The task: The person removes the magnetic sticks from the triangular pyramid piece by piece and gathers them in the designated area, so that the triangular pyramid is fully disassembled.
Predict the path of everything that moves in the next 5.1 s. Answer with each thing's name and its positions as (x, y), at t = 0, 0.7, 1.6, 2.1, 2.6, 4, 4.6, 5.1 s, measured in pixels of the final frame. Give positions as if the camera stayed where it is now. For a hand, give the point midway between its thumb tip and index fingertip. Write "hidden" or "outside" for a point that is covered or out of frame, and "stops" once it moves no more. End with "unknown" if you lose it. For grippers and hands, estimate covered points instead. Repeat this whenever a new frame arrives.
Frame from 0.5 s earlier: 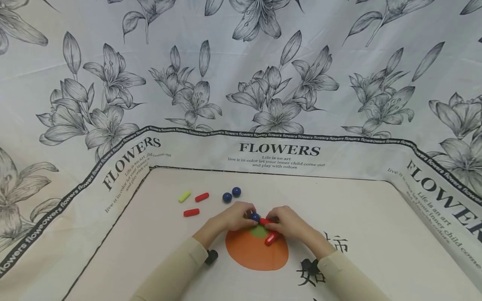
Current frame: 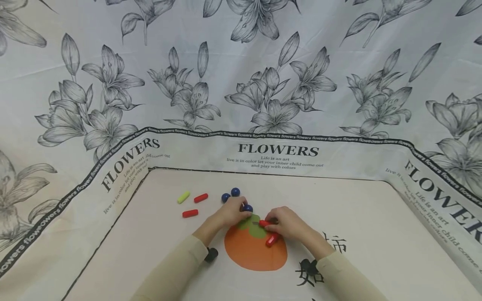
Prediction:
dark blue magnetic ball: (248, 209) (247, 198) stops
red magnetic stick: (264, 223) (264, 225) (266, 226) (268, 223) (268, 226) (199, 208) (170, 211) (168, 213)
left hand: (257, 211) (256, 198) (269, 225) (274, 225) (274, 227) (208, 211) (179, 215) (176, 212)
right hand: (271, 226) (271, 227) (287, 226) (287, 229) stops

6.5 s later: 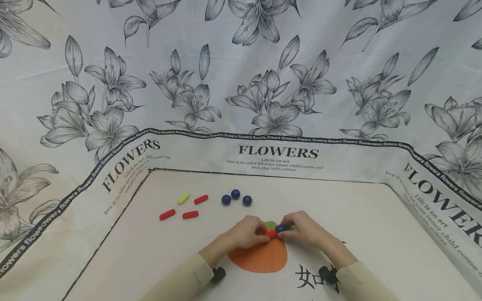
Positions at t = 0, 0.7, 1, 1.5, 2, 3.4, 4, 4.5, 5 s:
red magnetic stick: (270, 234) (269, 235) (250, 229) (207, 227) (182, 230) hidden (180, 232) stops
light blue magnetic stick: (288, 227) hidden hidden hidden hidden (269, 238) (266, 230) (267, 230) (259, 228)
left hand: (275, 237) (274, 236) (257, 232) (215, 229) (190, 232) (228, 232) (271, 233) (273, 232) (266, 230)

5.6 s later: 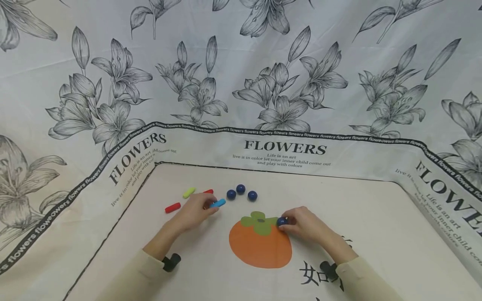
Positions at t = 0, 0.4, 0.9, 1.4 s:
light blue magnetic stick: (218, 204) (187, 192) (173, 194) (174, 195)
dark blue magnetic ball: (282, 222) (282, 222) (282, 222) (276, 207)
left hand: (227, 206) (196, 195) (181, 195) (182, 199)
right hand: (287, 225) (287, 224) (287, 225) (281, 210)

